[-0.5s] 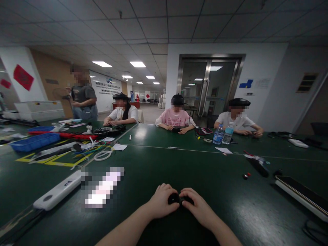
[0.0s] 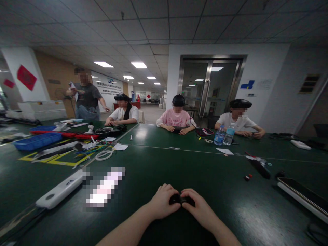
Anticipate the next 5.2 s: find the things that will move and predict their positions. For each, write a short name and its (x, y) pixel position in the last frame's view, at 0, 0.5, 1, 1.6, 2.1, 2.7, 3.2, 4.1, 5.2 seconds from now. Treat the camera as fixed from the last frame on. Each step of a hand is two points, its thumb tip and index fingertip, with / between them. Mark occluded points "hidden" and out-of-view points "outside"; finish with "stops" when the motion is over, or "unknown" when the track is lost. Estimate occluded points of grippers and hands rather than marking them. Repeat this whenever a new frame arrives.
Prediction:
left hand: (180, 206)/(180, 198) (180, 206)/(181, 198) (179, 206)/(181, 196) (180, 207)/(180, 197) (180, 203)/(181, 191) (180, 204)/(181, 192) (180, 205)/(181, 192) (181, 204)/(181, 195) (179, 197)/(181, 198)
right hand: (184, 205)/(181, 200) (184, 204)/(180, 200) (184, 204)/(180, 199) (183, 203)/(180, 198) (186, 197)/(183, 190) (186, 201)/(182, 194) (186, 201)/(182, 195) (184, 205)/(180, 196) (183, 199)/(178, 193)

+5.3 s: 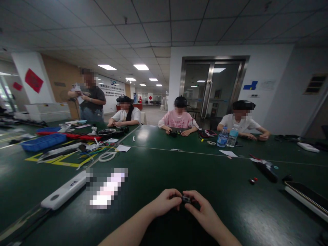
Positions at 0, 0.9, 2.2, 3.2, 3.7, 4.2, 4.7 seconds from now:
small USB receiver: hidden hidden hidden (184, 194) (199, 187) (213, 179) (209, 182)
right hand: (185, 204)/(181, 195) (187, 199)/(183, 190) (186, 200)/(184, 196) (186, 197)/(185, 196) (202, 187)/(198, 182) (216, 181)/(214, 176) (212, 182)/(208, 177)

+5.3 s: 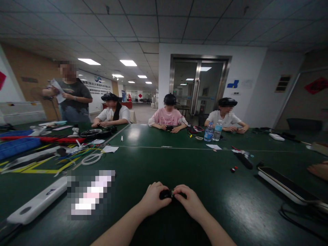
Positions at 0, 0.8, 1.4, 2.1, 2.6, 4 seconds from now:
small USB receiver: (173, 192) hidden hidden (179, 188) hidden hidden
right hand: (176, 195)/(173, 196) (177, 198)/(173, 193) (178, 193)/(174, 192) (179, 193)/(176, 185) (176, 193)/(173, 194) (177, 200)/(172, 194)

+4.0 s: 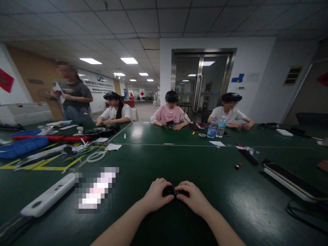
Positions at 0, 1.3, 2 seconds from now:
right hand: (179, 196)/(175, 190) (178, 193)/(175, 189) (192, 176)/(190, 171)

